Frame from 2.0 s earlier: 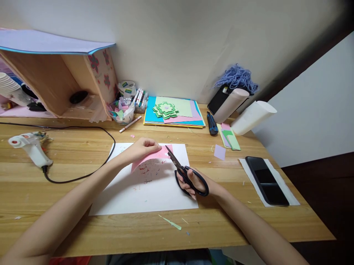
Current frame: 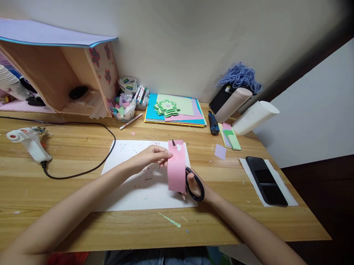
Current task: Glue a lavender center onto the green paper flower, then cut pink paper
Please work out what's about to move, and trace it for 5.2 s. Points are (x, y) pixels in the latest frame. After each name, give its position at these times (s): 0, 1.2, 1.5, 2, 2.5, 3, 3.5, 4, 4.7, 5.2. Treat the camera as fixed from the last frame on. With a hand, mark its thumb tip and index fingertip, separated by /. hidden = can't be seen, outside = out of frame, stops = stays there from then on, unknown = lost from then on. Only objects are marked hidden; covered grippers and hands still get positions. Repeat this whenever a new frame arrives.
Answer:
black scissors: (191, 180) (181, 173) (180, 171) (180, 171) (184, 165) (182, 167) (176, 162) (175, 161) (175, 164) (175, 166)
pink paper strip: (176, 166) (153, 162) (154, 162) (153, 157) (161, 147) (162, 138) (153, 136) (148, 135) (155, 136) (156, 136)
left hand: (174, 155)/(165, 164) (161, 150)/(152, 153) (162, 150)/(152, 152) (161, 147)/(153, 153) (174, 151)/(168, 172) (168, 145)/(169, 147) (166, 144)/(165, 145) (164, 143)/(164, 144) (161, 141)/(162, 146) (160, 140)/(160, 148)
right hand: (190, 176)/(177, 185) (195, 178)/(178, 184) (191, 179)/(177, 183) (190, 181)/(179, 183) (191, 168)/(180, 176) (188, 168)/(178, 176) (189, 157)/(173, 175) (187, 156)/(173, 173) (187, 159)/(175, 175) (186, 161)/(175, 177)

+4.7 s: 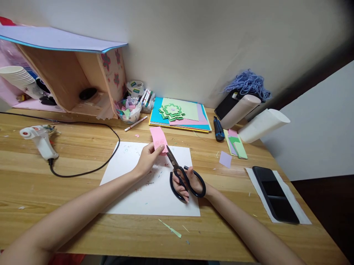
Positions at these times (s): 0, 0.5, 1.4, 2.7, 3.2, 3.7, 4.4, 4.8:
pink paper strip: (159, 139) (161, 140) (163, 143) (150, 146) (152, 141) (162, 140) (168, 144) (168, 144)
right hand: (191, 165)/(177, 180) (190, 167)/(177, 183) (189, 172)/(178, 185) (189, 167)/(178, 180) (188, 167)/(177, 179) (187, 167)/(178, 180) (188, 170)/(177, 182) (190, 169)/(177, 182)

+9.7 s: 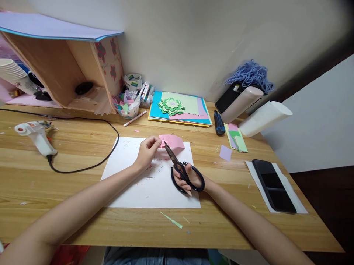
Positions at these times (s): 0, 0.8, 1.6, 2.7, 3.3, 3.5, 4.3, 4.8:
pink paper strip: (173, 143) (176, 151) (176, 151) (171, 139) (172, 139) (172, 139) (177, 147) (180, 151)
left hand: (162, 141)/(159, 148) (162, 140)/(160, 147) (162, 141)/(161, 148) (167, 146)/(165, 150) (166, 144)/(163, 151) stops

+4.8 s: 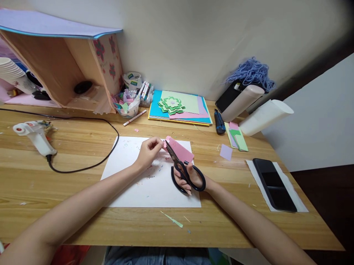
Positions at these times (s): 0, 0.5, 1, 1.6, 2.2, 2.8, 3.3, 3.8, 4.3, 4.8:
pink paper strip: (180, 150) (172, 153) (167, 162) (166, 162) (166, 162) (166, 163) (167, 162) (172, 153) (179, 150) (179, 150)

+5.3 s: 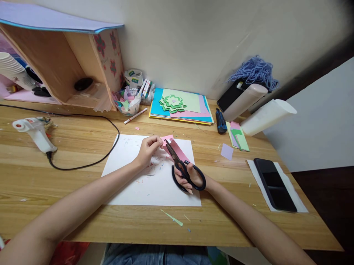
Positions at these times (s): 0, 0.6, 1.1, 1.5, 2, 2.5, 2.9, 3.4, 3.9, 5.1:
pink paper strip: (178, 150) (177, 149) (176, 148) (175, 150) (176, 151) (175, 151) (172, 152) (171, 152) (172, 153) (165, 150)
left hand: (163, 141)/(161, 148) (164, 139)/(162, 146) (165, 141)/(163, 146) (163, 143)/(160, 147) (162, 144)/(160, 148) (160, 143)/(157, 147) (162, 144)/(158, 148) (162, 144)/(158, 148) (163, 145)/(159, 149) (143, 125)/(142, 128)

